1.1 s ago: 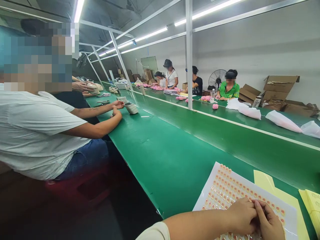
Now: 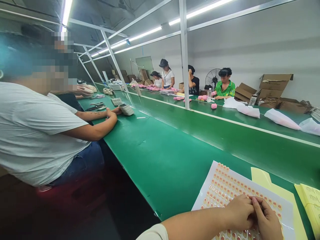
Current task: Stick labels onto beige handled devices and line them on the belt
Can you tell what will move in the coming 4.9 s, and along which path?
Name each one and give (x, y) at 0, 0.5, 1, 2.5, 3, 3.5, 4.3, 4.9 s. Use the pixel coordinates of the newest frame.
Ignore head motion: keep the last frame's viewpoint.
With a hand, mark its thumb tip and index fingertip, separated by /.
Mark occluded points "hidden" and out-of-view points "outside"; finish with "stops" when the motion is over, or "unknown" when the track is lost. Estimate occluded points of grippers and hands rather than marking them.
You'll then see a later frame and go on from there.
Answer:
white sheet of orange oval labels: (242, 213) (242, 213) (242, 213) (245, 223) (236, 215) (209, 186) stops
blank yellow backing strips: (281, 197) (281, 197) (281, 197) (281, 197) (281, 197) (264, 212) (277, 230) (276, 227)
left hand: (254, 222)/(259, 216) (256, 222)/(257, 217) (249, 217)/(254, 221) (251, 210)/(250, 199) (237, 175)/(230, 170) (216, 160)/(212, 157) outside outside
right hand: (252, 199)/(249, 199) (251, 200)/(249, 200) (249, 198)/(245, 202) outside (289, 228)/(286, 219) (252, 202)/(268, 191) (264, 223)/(275, 216) (257, 216)/(275, 214)

